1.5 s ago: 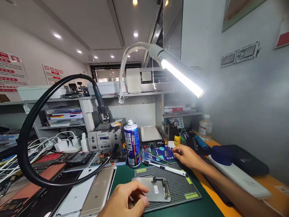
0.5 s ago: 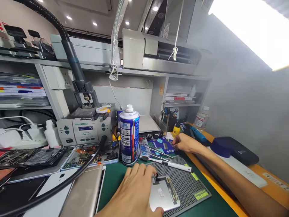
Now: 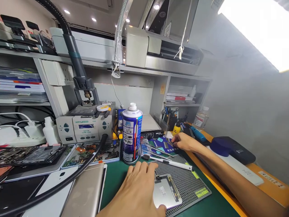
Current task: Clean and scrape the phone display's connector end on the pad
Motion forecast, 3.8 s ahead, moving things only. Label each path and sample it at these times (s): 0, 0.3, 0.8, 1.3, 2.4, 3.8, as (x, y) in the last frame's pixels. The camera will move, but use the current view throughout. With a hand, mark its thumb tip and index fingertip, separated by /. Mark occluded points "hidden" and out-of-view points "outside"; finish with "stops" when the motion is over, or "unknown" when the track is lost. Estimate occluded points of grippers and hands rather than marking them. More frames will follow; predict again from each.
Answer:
small metal razor blade: hidden hidden hidden hidden (171, 145) (168, 179)
left hand: (161, 209)/(157, 171) (160, 208)/(157, 171) (160, 207)/(156, 169) (159, 210)/(157, 173) (160, 206)/(157, 172) (160, 202)/(151, 184)
right hand: (169, 144)/(169, 142) (168, 146)/(169, 143) (169, 146)/(170, 144) (168, 147)/(169, 145) (167, 144)/(167, 142) (165, 176)/(169, 179)

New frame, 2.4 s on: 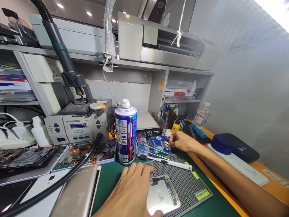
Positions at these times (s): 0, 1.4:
phone display with silver back: (160, 195) (154, 197)
small metal razor blade: (170, 143) (166, 181)
left hand: (156, 212)/(154, 174) (156, 207)/(148, 186)
right hand: (165, 142)/(166, 140) (162, 177)/(166, 180)

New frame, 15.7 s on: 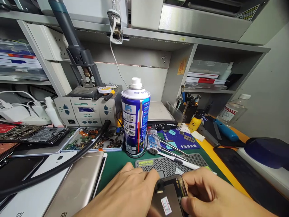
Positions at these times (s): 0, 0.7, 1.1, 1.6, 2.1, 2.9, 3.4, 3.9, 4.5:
phone display with silver back: (165, 202) (164, 204) (165, 205) (165, 205) (162, 203) (164, 203) (166, 203) (164, 198) (166, 195)
left hand: (152, 201)/(154, 193) outside/(151, 195) outside/(154, 196) outside/(154, 195) outside/(152, 198) unknown
right hand: (176, 208)/(188, 208) (180, 203)/(194, 208) (180, 206)/(192, 212) (183, 208)/(197, 212) (197, 213)/outside (194, 194)/(186, 193) (195, 194)/(183, 196) (183, 206)/(184, 207) (179, 205)/(187, 204)

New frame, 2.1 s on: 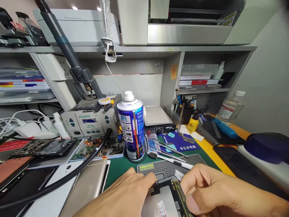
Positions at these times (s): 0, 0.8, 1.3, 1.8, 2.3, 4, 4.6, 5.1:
phone display with silver back: (162, 204) (162, 204) (163, 203) (163, 199) (164, 196) (163, 185) (154, 192) hidden
small metal razor blade: hidden hidden hidden hidden hidden (186, 177) (180, 178) (181, 182)
right hand: (188, 209)/outside (189, 193)/(182, 193) (190, 193)/(179, 196) (178, 204)/(181, 207) (175, 204)/(184, 203) (196, 187)/(190, 189) (187, 184)/(186, 182) (190, 188)/(191, 184)

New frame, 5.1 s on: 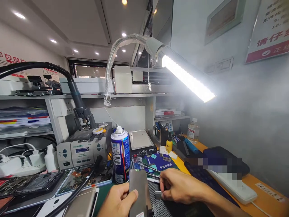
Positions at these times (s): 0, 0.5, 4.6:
small metal razor blade: (158, 194) (163, 163) hidden
right hand: (165, 198)/(165, 194) (162, 157)/(162, 156) outside/(237, 213)

